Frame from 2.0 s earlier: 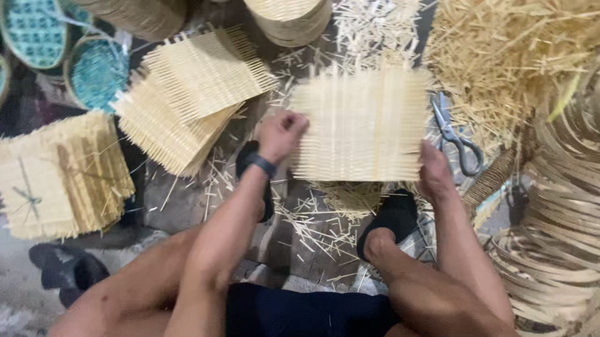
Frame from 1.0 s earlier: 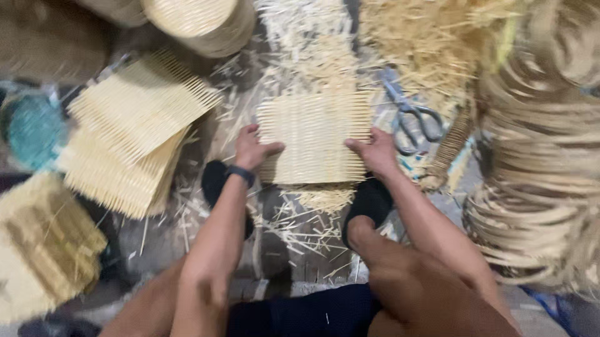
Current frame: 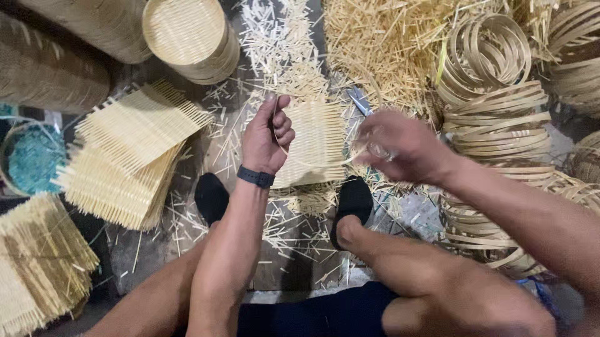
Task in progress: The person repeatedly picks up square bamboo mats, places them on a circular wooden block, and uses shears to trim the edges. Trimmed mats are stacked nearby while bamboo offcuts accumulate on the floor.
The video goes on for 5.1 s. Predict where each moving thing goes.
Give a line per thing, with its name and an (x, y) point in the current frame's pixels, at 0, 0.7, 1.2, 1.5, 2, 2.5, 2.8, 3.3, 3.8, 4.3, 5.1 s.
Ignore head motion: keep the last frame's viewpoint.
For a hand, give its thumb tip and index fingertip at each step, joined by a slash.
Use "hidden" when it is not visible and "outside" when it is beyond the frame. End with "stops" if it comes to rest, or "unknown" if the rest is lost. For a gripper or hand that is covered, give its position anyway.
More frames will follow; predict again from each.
square woven bamboo mat: (307, 143) (307, 143) (307, 143) (307, 143) (307, 143) (307, 143) (307, 143) (306, 137) (306, 129) (299, 146) (294, 114)
thin bamboo hoop: (319, 131) (310, 144) (298, 138) (299, 138) (297, 139) (301, 139) (305, 138) (303, 146) (301, 137) (299, 148) (289, 142)
metal shears: (360, 103) (360, 103) (360, 103) (360, 103) (360, 103) (360, 103) (360, 103) (360, 103) (360, 103) (360, 103) (366, 124)
left hand: (268, 96)/(287, 100) (267, 108)/(268, 126) (246, 109)/(257, 121) (260, 136)/(257, 130) (264, 147)/(258, 140) (265, 146)/(263, 142) (271, 138)/(268, 138) (296, 115)/(296, 109) (291, 109)/(293, 111) (289, 113)/(286, 121) (275, 172)/(276, 160)
right hand: (357, 152)/(357, 135) (343, 95)/(355, 120) (342, 112)/(334, 117) (332, 127)/(336, 124) (330, 133)/(332, 128) (331, 131)/(332, 129) (336, 137)/(340, 132) (283, 183)/(281, 148) (284, 175)/(280, 145) (302, 113)/(306, 122) (371, 150)/(383, 131)

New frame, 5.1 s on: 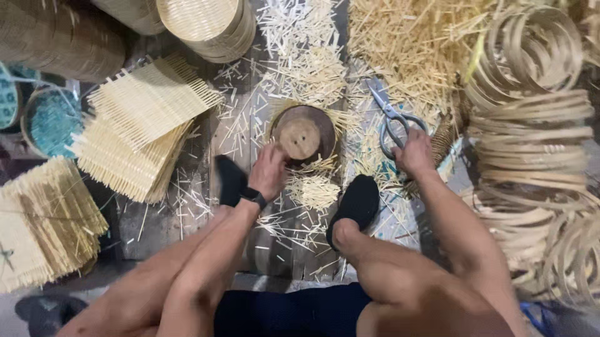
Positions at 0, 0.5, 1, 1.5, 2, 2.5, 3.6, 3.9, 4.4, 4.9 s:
square woven bamboo mat: (309, 105) (326, 102) (350, 158) (336, 188) (327, 116) (294, 122) (321, 106) hidden hidden hidden
thin bamboo hoop: (303, 134) (320, 134) (319, 141) (322, 147) (320, 147) (315, 150) (316, 142) (315, 146) stops
round wooden block: (303, 136) (322, 133) (322, 140) (324, 148) (321, 146) (317, 148) (317, 143) (318, 147) stops
metal shears: (394, 119) (396, 144) (370, 137) (352, 131) (366, 135) (359, 131) (362, 132) (362, 134) (355, 134) (411, 121)
left hand: (285, 164)/(287, 152) (329, 158)/(325, 117) (330, 161)/(316, 123) (315, 170)/(329, 128) (317, 168)/(313, 125) (330, 162)/(305, 123) (329, 168)/(311, 120) (327, 170)/(317, 123) (313, 180)/(335, 139) (314, 118)/(310, 114)
right hand: (395, 149)/(412, 129) (390, 154)/(411, 154) (383, 147)/(392, 138) (378, 143)/(389, 130) (373, 143)/(387, 133) (368, 141)/(388, 127) (370, 142)/(388, 132) (368, 143)/(385, 130) (370, 145)/(384, 133) (401, 142)/(427, 124)

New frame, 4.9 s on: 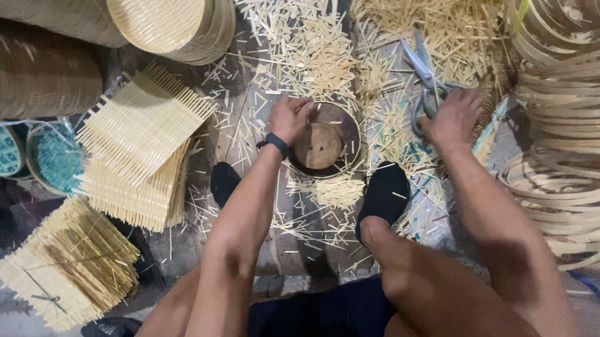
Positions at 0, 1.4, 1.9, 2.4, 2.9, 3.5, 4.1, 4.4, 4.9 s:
square woven bamboo mat: hidden hidden (334, 127) (300, 125) (314, 80) outside outside stops
thin bamboo hoop: (322, 139) (332, 124) (337, 128) (300, 125) (314, 80) outside outside stops
round wooden block: (322, 140) (331, 125) (344, 132) (402, 107) (417, 104) (411, 104) (323, 122) (310, 129) (312, 129)
metal shears: (430, 84) (414, 73) stops
square woven bamboo mat: (146, 124) (146, 124) (146, 124) (146, 124) (146, 124) (146, 124) (146, 124) (146, 124) (213, 119)
left hand: (312, 105)/(307, 99) (314, 154)/(315, 155) (315, 160)/(307, 139) (263, 114)/(259, 110) (300, 140)/(314, 119) (178, 45)/(180, 28) (300, 111)/(294, 104) (196, 128)/(175, 105) (215, 151)/(213, 149)
right hand: (419, 113)/(451, 88) (362, 145)/(364, 150) (340, 152)/(363, 120) (403, 122)/(436, 85) (402, 124)/(433, 77) (400, 128)/(432, 80) (369, 104)/(362, 100) (350, 126)/(347, 133) (379, 110)/(366, 115)

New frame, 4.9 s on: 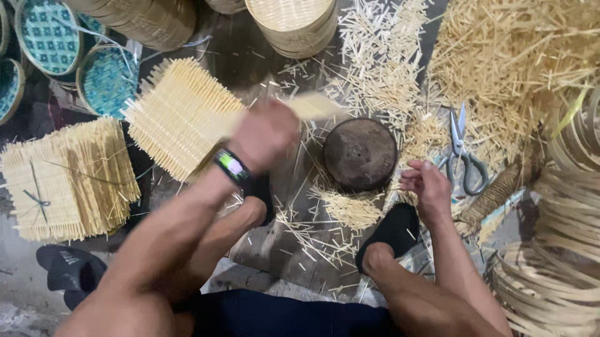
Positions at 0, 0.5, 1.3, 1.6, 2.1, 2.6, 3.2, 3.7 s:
square woven bamboo mat: (300, 109) (370, 152) (360, 153) stops
thin bamboo hoop: hidden hidden outside outside outside (398, 232) (395, 266) (383, 188)
left hand: (288, 135)/(288, 133) (330, 148)/(310, 128) (308, 128)/(292, 116) (305, 124)/(294, 111) (368, 151)/(365, 132) (386, 173)/(403, 178) (372, 148)/(360, 198) (324, 135)/(337, 148)
right hand: (427, 163)/(412, 162) (395, 167)/(399, 160) outside (599, 167)/outside outside (415, 246)/(427, 220) (374, 205)/(373, 200) (480, 173)/(444, 186)

